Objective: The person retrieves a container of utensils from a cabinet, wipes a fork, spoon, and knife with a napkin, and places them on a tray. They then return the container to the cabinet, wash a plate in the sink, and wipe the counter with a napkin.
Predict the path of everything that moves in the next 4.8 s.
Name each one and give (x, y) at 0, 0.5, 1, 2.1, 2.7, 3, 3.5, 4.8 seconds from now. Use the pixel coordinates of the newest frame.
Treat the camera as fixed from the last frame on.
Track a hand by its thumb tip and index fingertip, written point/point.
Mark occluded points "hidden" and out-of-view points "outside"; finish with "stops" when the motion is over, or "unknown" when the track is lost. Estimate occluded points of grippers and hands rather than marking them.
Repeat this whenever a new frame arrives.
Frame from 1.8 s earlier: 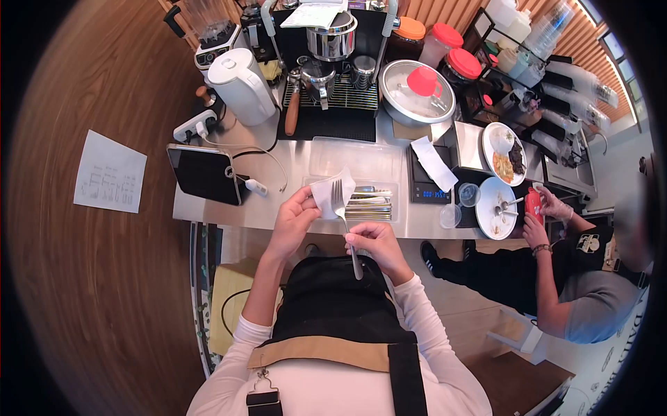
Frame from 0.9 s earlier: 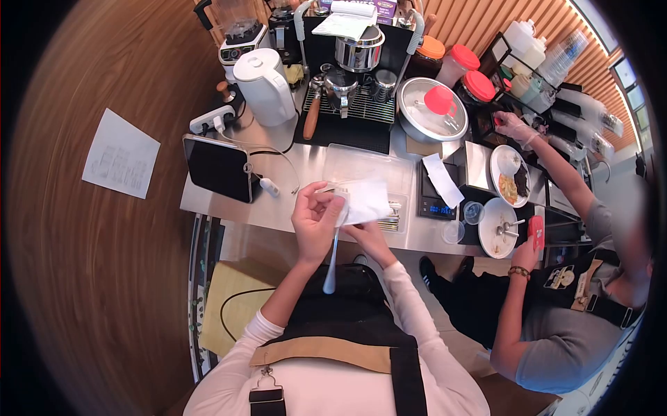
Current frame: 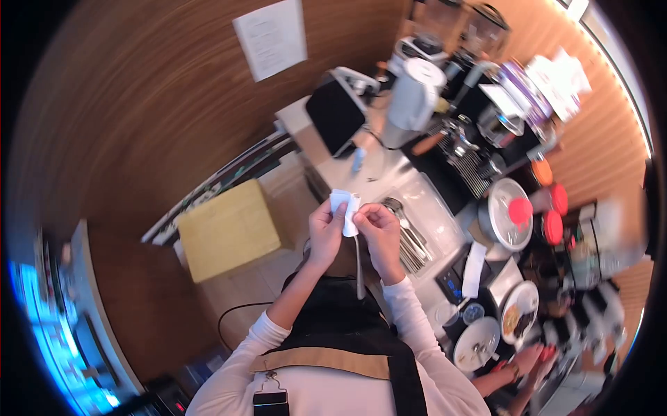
metal fork: (356, 248) (230, 275) hidden hidden hidden hidden hidden hidden
white paper napkin: (345, 210) (245, 266) hidden hidden hidden hidden hidden hidden
metal spoon: hidden hidden hidden hidden hidden hidden (412, 227) (463, 265)
white paper napkin: (472, 283) (472, 283) (472, 283) (472, 283) (472, 283) (472, 283) (472, 283) (469, 242)
left hand: (345, 201)/(351, 202) (209, 315)/(211, 292) (78, 337)/(77, 337) (101, 272)/(100, 273) (277, 187)/(281, 179) (279, 173)/(284, 167) (334, 178)/(338, 175) (462, 230)/(462, 230)
right hand: (357, 215)/(358, 208) (209, 305)/(203, 288) (191, 264)/(197, 261) (414, 235)/(415, 234) (409, 235)/(413, 232) (412, 234)/(413, 232) (423, 239)/(425, 236) (457, 279)/(452, 266)

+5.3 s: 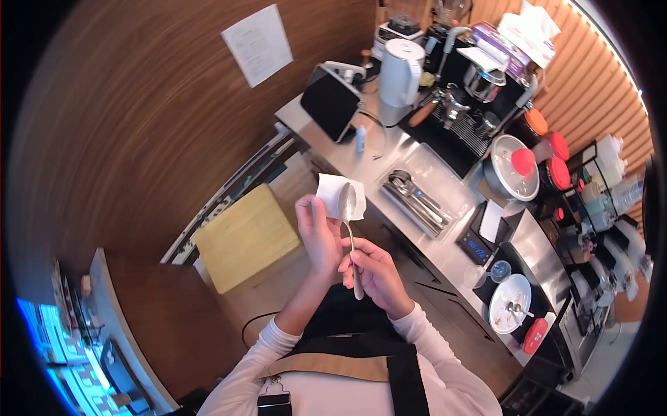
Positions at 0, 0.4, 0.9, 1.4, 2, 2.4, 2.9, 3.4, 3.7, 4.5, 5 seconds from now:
metal spoon: (351, 236) (282, 265) (219, 266) (183, 305) (150, 364) (129, 366) (107, 361) (113, 370) (123, 369) (105, 365) hidden
white paper napkin: (340, 197) (268, 235) (207, 238) (167, 295) (144, 353) (126, 368) (107, 367) (110, 372) (119, 375) (103, 368) hidden
left hand: (313, 200)/(317, 198) (237, 251)/(244, 229) (196, 254)/(191, 248) (166, 304)/(161, 302) (140, 366)/(132, 362) (122, 370)/(121, 377) (105, 373)/(106, 370) (108, 377)/(111, 378) (117, 378)/(121, 379) (107, 368)/(107, 369) (232, 399)/(238, 392)
right hand: (358, 253)/(343, 243) (291, 282)/(277, 274) (235, 279)/(224, 278) (195, 307)/(192, 311) (141, 353)/(142, 356) (122, 369)/(122, 368) (101, 368)/(103, 369) (101, 367)/(104, 367) (113, 362)/(110, 359) (104, 361)/(99, 358) outside

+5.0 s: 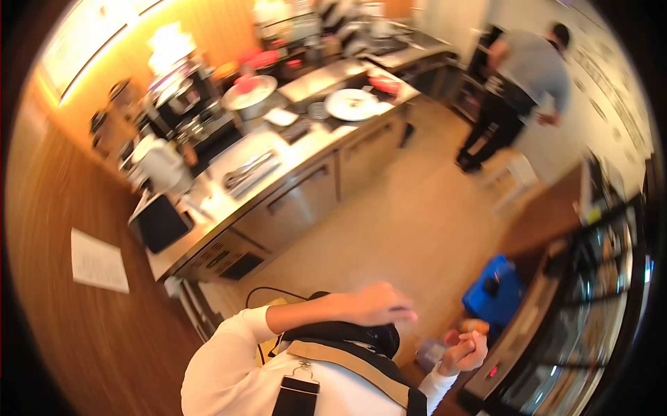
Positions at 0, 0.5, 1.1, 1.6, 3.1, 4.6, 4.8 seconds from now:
metal table knife: hidden hidden (244, 148) (367, 149) (282, 90) (307, 82) (317, 73)
white paper napkin: (280, 116) (280, 116) (280, 116) (280, 115) (276, 75) (305, 69) (316, 66)
left hand: (407, 318)/(398, 314) (242, 171)/(240, 171) (249, 146)/(246, 147) (286, 124)/(283, 124) (265, 75)/(265, 69) (297, 63)/(308, 65) (315, 64)/(319, 65)
right hand: (471, 344)/(474, 335) (312, 129)/(311, 125) (262, 149)/(260, 149) (369, 154)/(367, 156) (285, 101)/(284, 99) (313, 87)/(304, 92) (322, 84)/(312, 87)

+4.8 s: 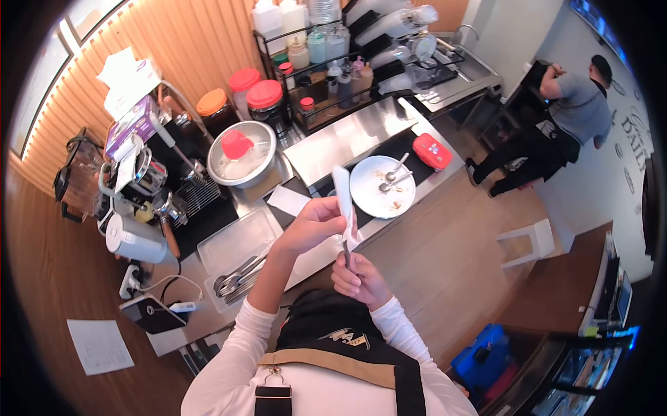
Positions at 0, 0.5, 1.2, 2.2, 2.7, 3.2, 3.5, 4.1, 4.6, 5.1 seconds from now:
metal table knife: (346, 233) (419, 345) hidden hidden hidden hidden hidden hidden hidden hidden
white paper napkin: (345, 205) (445, 326) hidden hidden hidden hidden hidden hidden hidden hidden
white paper napkin: (289, 201) (289, 201) (289, 201) (289, 201) (289, 201) (289, 201) (280, 200) (293, 218) (307, 274) (301, 251)
left hand: (345, 218)/(353, 215) (432, 338)/(436, 333) unknown
right hand: (354, 253)/(336, 260) (403, 361)/(390, 359) outside outside outside (314, 389)/(312, 383) (284, 204)/(283, 193) (290, 220)/(290, 193) (291, 268)/(296, 267) (281, 263)/(293, 255)

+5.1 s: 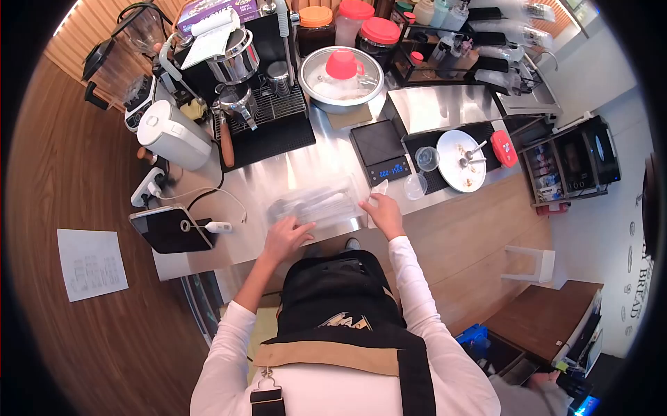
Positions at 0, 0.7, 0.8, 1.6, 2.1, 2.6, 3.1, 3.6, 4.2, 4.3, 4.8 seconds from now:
white paper napkin: (377, 196) (369, 198) (366, 183) (463, 253) (457, 203) (449, 204) (486, 254) (524, 247) (533, 236) stops
clear plastic cutlery box with hinged lid: (314, 206) (311, 205) (311, 203) (323, 207) (314, 212) (318, 218) (311, 231) (374, 259) (461, 205) (464, 192) (463, 178)
stainless steel cabinet door: hidden hidden hidden hidden (448, 207) (448, 204) (466, 222) (495, 224) (500, 225) stops
left hand: (311, 238)/(312, 224) (257, 204)/(259, 212) (255, 194)/(256, 204) (372, 186)/(369, 158) (298, 214)/(291, 206) (305, 228)/(295, 222) (298, 244)/(289, 246) (378, 282)/(368, 282) (456, 213)/(448, 218) (458, 199)/(453, 205) (460, 176)/(451, 180)
right hand: (362, 202)/(372, 197) (356, 202)/(364, 205) (355, 200)/(363, 201) (458, 254)/(462, 248) (448, 203)/(441, 199) (434, 201)/(430, 198) (474, 255)/(470, 257) (515, 251)/(511, 255) (527, 240)/(524, 244) stops

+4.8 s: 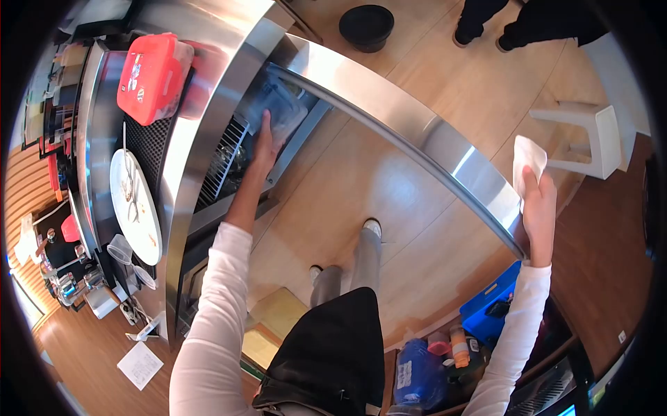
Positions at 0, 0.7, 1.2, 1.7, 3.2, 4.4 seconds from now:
white paper napkin: (528, 162) (400, 259) (241, 251) (339, 317) (543, 119) hidden
stainless steel cabinet door: (417, 146) (348, 195) (237, 197) hidden hidden hidden
small clear plastic cup: (120, 249) (120, 249) (120, 249) (123, 217) (87, 35) hidden
small translucent plastic cup lid: (144, 277) (144, 277) (143, 266) (140, 213) (114, 49) outside
left hand: (267, 112)/(277, 119) (250, 299)/(251, 293) (121, 272)/(94, 259) (110, 233)/(100, 218) unknown
right hand: (529, 166)/(527, 184) (383, 267)/(389, 255) (234, 250)/(235, 240) (329, 315)/(340, 301) (544, 112)/(531, 122) unknown

